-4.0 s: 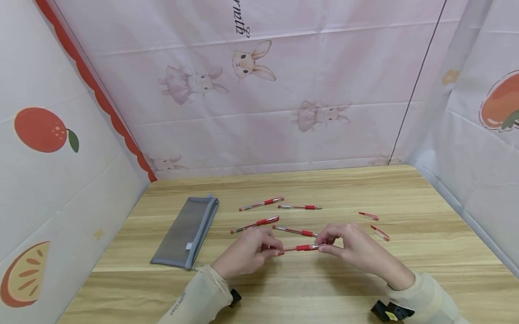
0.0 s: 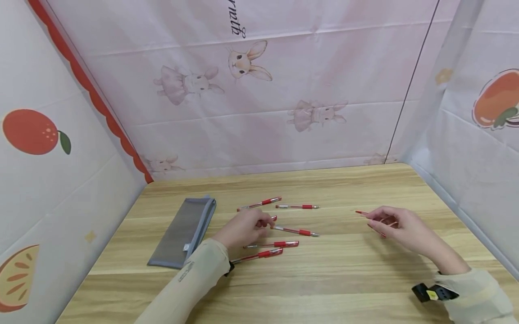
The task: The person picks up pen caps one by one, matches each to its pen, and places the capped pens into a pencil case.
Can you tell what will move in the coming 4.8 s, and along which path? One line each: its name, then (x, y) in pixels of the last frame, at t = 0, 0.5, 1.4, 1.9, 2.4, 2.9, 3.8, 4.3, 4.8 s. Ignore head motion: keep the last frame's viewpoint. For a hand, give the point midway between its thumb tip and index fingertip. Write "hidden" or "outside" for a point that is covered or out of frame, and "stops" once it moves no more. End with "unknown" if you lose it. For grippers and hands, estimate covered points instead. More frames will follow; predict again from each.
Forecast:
red pen cap: (376, 231) (376, 231) (375, 230) (375, 230) (375, 230) (375, 231) (372, 230) (365, 227) (351, 227)
left hand: (268, 229) (279, 226) (281, 230) (279, 232) (279, 233) (278, 231) (271, 230) (269, 231) (272, 234)
right hand: (363, 221) (370, 225) (372, 230) (370, 233) (370, 234) (371, 234) (370, 235) (363, 232) (347, 231)

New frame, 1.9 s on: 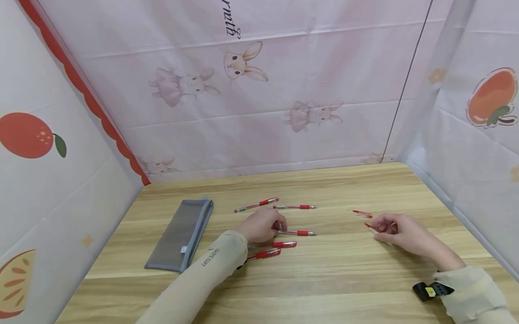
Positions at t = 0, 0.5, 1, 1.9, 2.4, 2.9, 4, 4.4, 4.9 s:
red gel pen: (292, 232) (291, 233) (289, 232) (284, 227) (283, 228) (285, 230) (291, 235) (292, 236) (295, 238)
red pen cap: (371, 229) (372, 229) (372, 230) (369, 229) (362, 227) (347, 226) (330, 232) (328, 232) (322, 235)
right hand: (367, 232) (367, 233) (368, 233) (367, 234) (360, 231) (344, 230) (325, 234) (323, 235) (319, 238)

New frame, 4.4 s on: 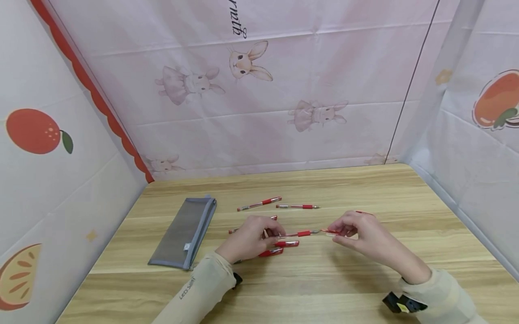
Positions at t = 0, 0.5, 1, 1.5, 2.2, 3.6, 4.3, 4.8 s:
red gel pen: (295, 235) (298, 238) (303, 238) (302, 241) (304, 241) (305, 243) (306, 242) (298, 234)
red pen cap: (332, 232) (326, 235) (324, 237) (322, 240) (323, 240) (324, 239) (327, 239) (317, 230)
left hand: (278, 239) (280, 240) (286, 240) (290, 242) (293, 242) (298, 245) (300, 244) (292, 238)

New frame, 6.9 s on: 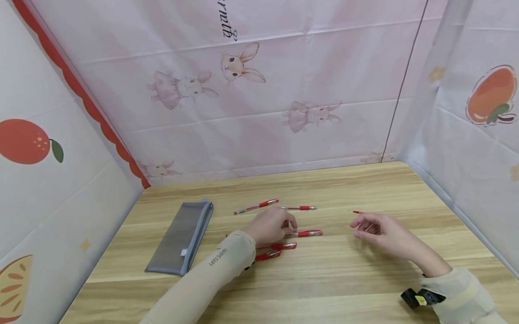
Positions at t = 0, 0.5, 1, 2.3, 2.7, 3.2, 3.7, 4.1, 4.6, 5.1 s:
red pen cap: (358, 212) (358, 212) (359, 212) (360, 212) (360, 212) (360, 212) (359, 212) (359, 213) (357, 212) (343, 210)
left hand: (291, 232) (282, 211) (278, 207) (280, 208) (280, 209) (278, 211) (276, 210) (276, 209) (278, 211) (283, 213)
right hand: (348, 230) (352, 223) (361, 219) (363, 215) (359, 216) (360, 216) (358, 216) (358, 216) (356, 215) (343, 214)

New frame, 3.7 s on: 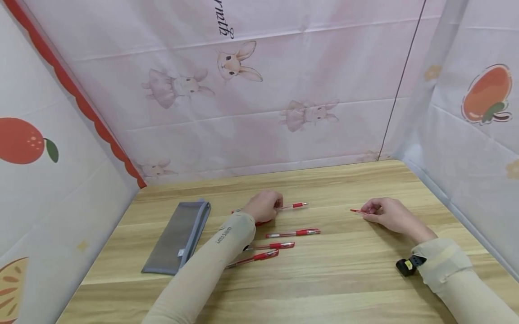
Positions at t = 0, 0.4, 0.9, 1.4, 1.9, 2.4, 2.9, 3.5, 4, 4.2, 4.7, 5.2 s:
red gel pen: (289, 206) (289, 206) (290, 207) (295, 212) (304, 216) (310, 217) (309, 218) (311, 217) (316, 218) (318, 218) (324, 217) (327, 218)
red pen cap: (359, 212) (359, 212) (358, 212) (344, 210) (333, 213) (332, 216) (330, 218) (331, 216) (336, 217) (338, 217) (343, 217) (346, 218)
left hand: (275, 210) (275, 210) (277, 212) (283, 214) (288, 218) (295, 218) (296, 221) (296, 220) (290, 217) (289, 216) (283, 214) (276, 209)
right hand: (358, 215) (357, 215) (355, 215) (343, 214) (333, 216) (329, 217) (327, 219) (327, 217) (331, 218) (333, 218) (338, 218) (340, 220)

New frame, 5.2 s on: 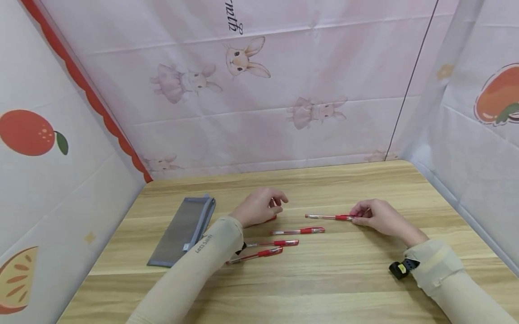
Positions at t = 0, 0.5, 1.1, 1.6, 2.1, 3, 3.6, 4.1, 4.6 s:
red gel pen: (332, 217) (333, 219) (333, 220) (331, 222) (321, 220) stops
left hand: (281, 207) (273, 203) (255, 200) (240, 198) (225, 202) (205, 212) (202, 220) (200, 224) (197, 225)
right hand: (346, 220) (348, 220) (348, 222) (347, 221) (342, 216) (325, 206) (313, 204) (303, 203) (299, 204)

